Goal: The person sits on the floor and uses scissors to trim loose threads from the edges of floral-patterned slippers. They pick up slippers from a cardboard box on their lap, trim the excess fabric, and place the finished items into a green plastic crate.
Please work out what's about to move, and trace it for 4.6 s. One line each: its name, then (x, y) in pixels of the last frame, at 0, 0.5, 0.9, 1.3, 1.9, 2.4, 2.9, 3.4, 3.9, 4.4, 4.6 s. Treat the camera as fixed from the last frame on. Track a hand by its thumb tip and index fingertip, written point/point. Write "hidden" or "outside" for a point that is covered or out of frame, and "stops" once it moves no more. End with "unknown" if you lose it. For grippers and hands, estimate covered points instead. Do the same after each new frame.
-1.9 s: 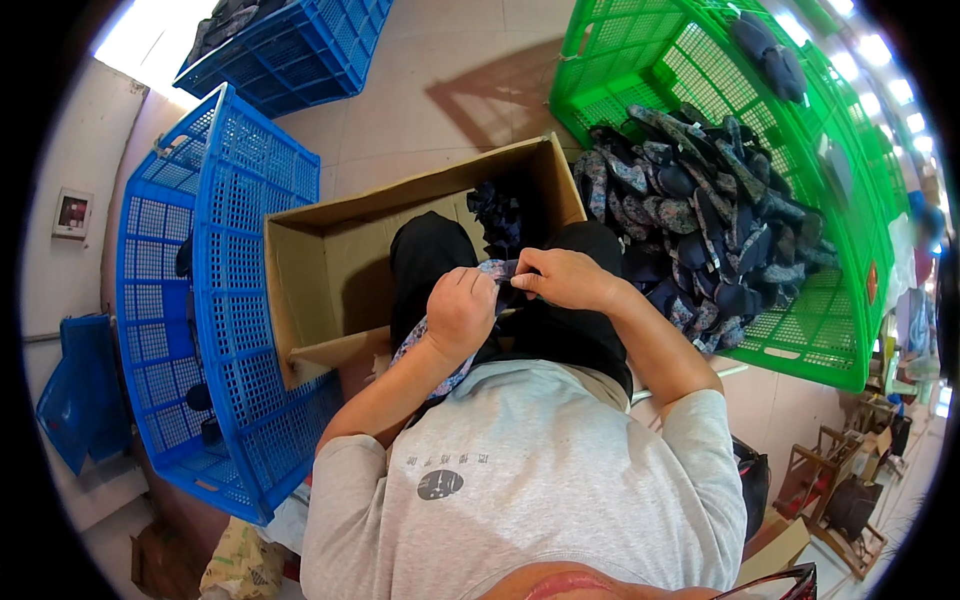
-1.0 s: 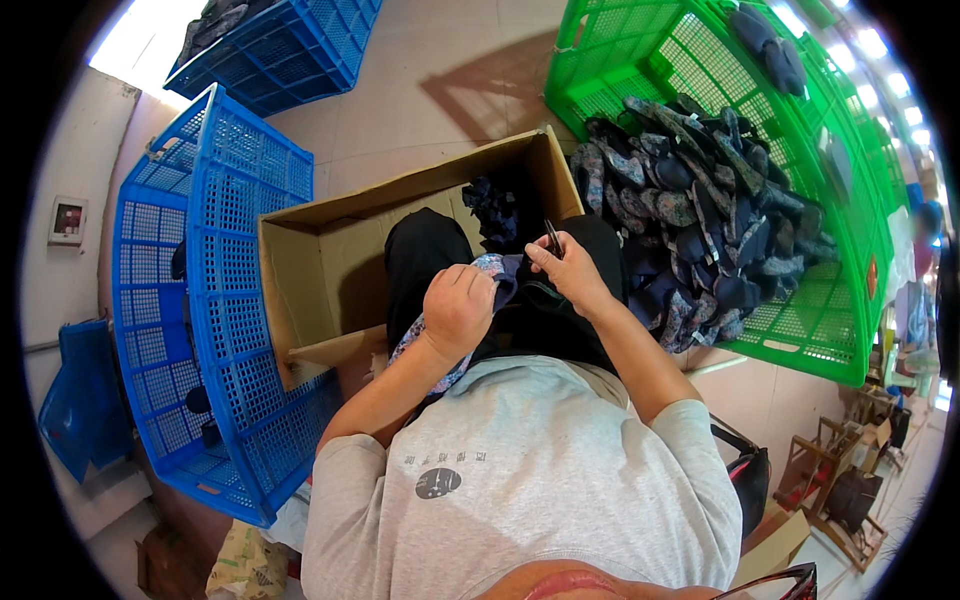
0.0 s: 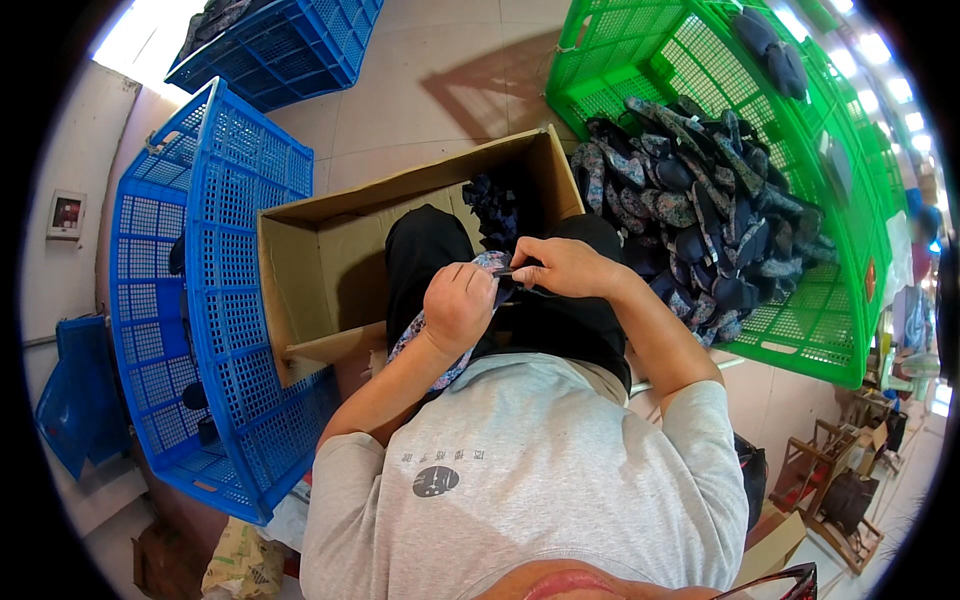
small black thread scissors: (510, 271) (508, 271) (540, 237) (552, 238) (563, 238) (543, 281) (527, 271) stops
left hand: (493, 281)/(488, 283) (492, 282)/(486, 285) (493, 282)/(487, 285) (494, 279)/(492, 273) (511, 273)/(503, 269) (519, 251)/(518, 260) (525, 251)/(523, 259) (526, 253)/(525, 261) (527, 252)/(523, 260) (500, 213)/(497, 199) (491, 223)/(492, 205)
right hand: (517, 275)/(523, 267) (515, 275)/(521, 269) (523, 244)/(528, 241) (516, 258)/(527, 232) (530, 250)/(538, 227) (550, 278)/(545, 282) (526, 276)/(530, 280) (525, 272)/(532, 281) (524, 268)/(532, 276) (529, 264)/(534, 273) (533, 269)/(537, 276)

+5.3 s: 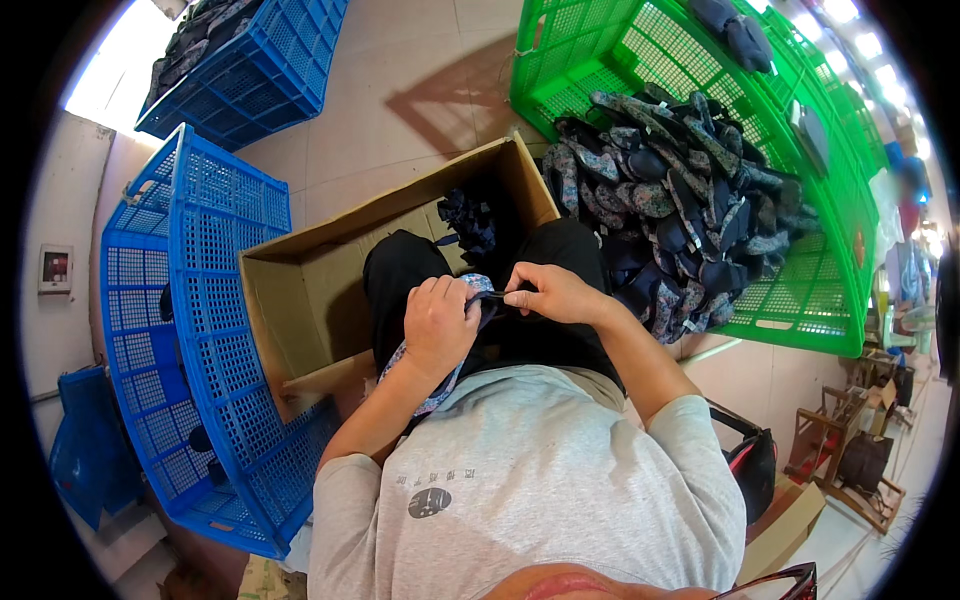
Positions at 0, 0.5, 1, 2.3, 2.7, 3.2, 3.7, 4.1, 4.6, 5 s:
navy floral slipper: (438, 348) (437, 347) (436, 346) (450, 318) (446, 334) (437, 353) (438, 324) (427, 320) stops
small black thread scissors: (494, 295) (489, 296) (489, 295) (485, 243) (489, 259) (478, 279) (477, 285) (472, 293) (477, 300) (477, 304)
left hand: (472, 303)/(468, 299) (473, 303)/(468, 299) (471, 302)/(466, 299) (446, 264)/(445, 246) (436, 283)/(440, 255) (441, 322)/(448, 319) (419, 295)/(429, 273) (418, 281)/(413, 253) (422, 279)/(417, 278) (398, 301)/(389, 293)
right hand: (508, 300)/(515, 296) (501, 300)/(508, 296) (498, 295)/(506, 293) (469, 254)/(469, 230) (473, 273)/(468, 254) (467, 310)/(462, 308) (445, 296)/(442, 292) (459, 314)/(453, 303) (452, 320)/(458, 310) (455, 318)/(455, 311)

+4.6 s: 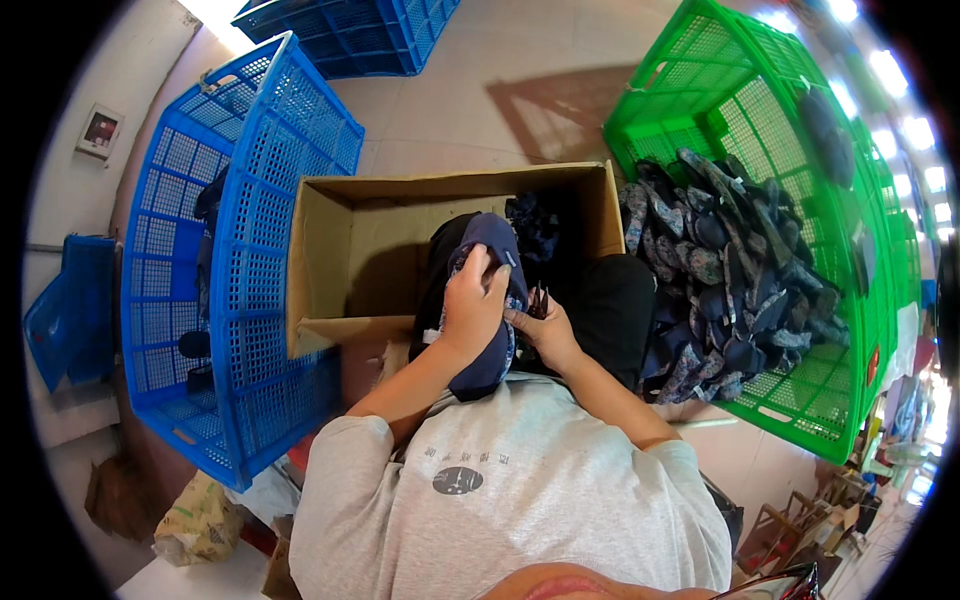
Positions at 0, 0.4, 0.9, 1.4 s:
small black thread scissors: (537, 303) (531, 308) (527, 315) (524, 318)
left hand: (497, 266)/(492, 263) (462, 278)/(455, 268) (443, 300)/(437, 293) (431, 300)/(420, 298)

